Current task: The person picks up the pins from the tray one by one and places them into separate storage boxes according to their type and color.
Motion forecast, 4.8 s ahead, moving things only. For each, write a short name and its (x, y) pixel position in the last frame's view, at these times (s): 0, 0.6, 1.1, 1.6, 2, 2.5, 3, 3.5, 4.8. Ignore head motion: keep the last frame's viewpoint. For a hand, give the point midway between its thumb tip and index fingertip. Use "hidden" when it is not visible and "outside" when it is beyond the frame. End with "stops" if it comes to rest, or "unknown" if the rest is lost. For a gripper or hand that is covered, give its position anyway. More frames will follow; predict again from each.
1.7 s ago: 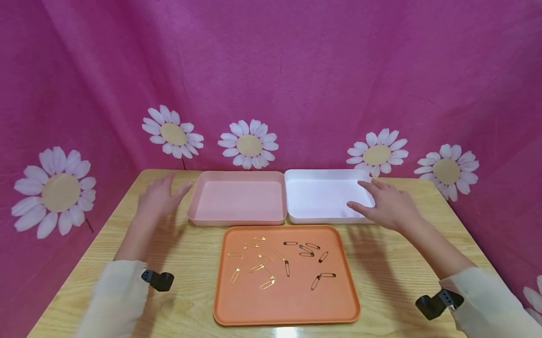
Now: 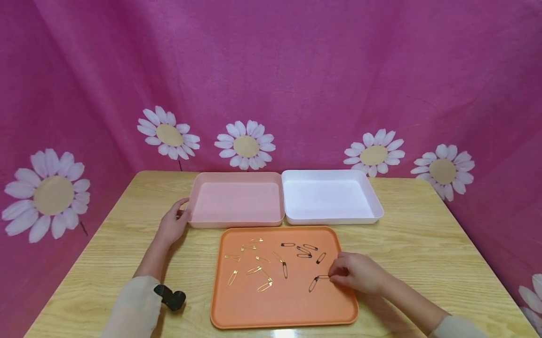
black safety pin: (325, 277) (316, 252) (281, 215) (252, 208) (244, 203) (241, 199) (240, 206) stops
right hand: (331, 273) (322, 251) (291, 217) (262, 209) (254, 203) (250, 200) (249, 200) (257, 200) (287, 213)

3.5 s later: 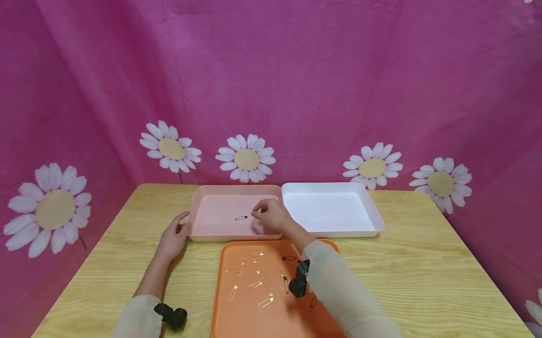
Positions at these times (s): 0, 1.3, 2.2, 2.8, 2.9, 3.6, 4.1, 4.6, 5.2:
black safety pin: (313, 301) (313, 301) (313, 301) (313, 301) (313, 301) (310, 296) (306, 291) (300, 270) (291, 239)
right hand: (257, 211) (287, 225) (316, 260) (320, 285) (319, 287) (318, 290) (316, 286) (311, 266) (301, 239)

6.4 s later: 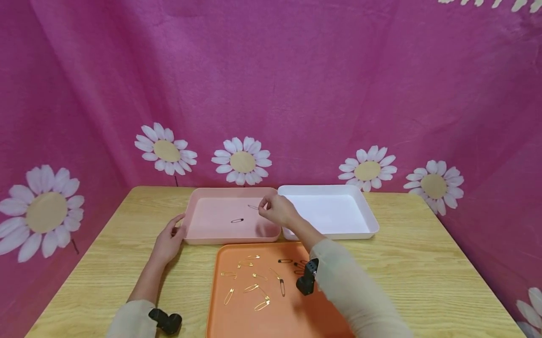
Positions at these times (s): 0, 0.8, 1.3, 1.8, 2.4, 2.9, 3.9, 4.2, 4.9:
right hand: (265, 208) (261, 206) (256, 208) (253, 207) (254, 209) (255, 212) (276, 220) (286, 226) (309, 246)

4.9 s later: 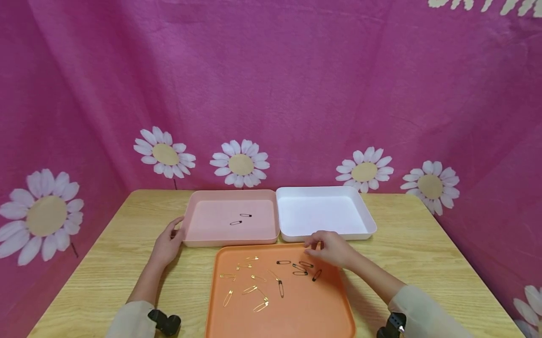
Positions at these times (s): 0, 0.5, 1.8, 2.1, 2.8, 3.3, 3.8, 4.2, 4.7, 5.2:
black safety pin: (317, 275) (317, 275) (315, 276) (309, 273) (305, 251) (291, 237) (276, 227) (263, 221) (256, 217) (251, 218)
right hand: (307, 247) (320, 259) (318, 270) (316, 270) (311, 250) (300, 237) (282, 227) (271, 221) (265, 217) (259, 217)

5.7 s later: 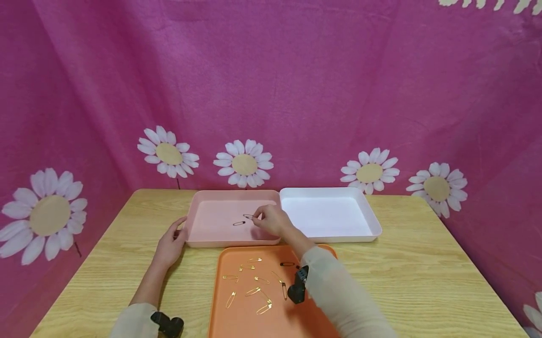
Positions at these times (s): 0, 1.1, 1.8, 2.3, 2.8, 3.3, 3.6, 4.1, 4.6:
right hand: (258, 218) (256, 216) (258, 217) (263, 219) (274, 222) (285, 230) (292, 235) (309, 247) (316, 260)

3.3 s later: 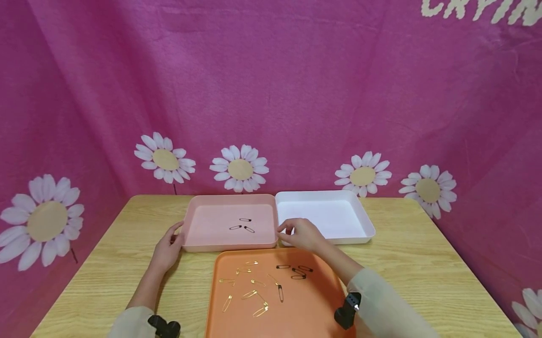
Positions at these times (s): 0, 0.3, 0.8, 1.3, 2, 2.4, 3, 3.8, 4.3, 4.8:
black safety pin: (305, 269) (305, 269) (305, 269) (305, 269) (306, 268) (304, 263) (298, 246) (279, 229) (262, 221) (250, 215)
right hand: (281, 232) (288, 238) (304, 249) (311, 262) (312, 265) (312, 261) (306, 247) (287, 231) (271, 223) (260, 217)

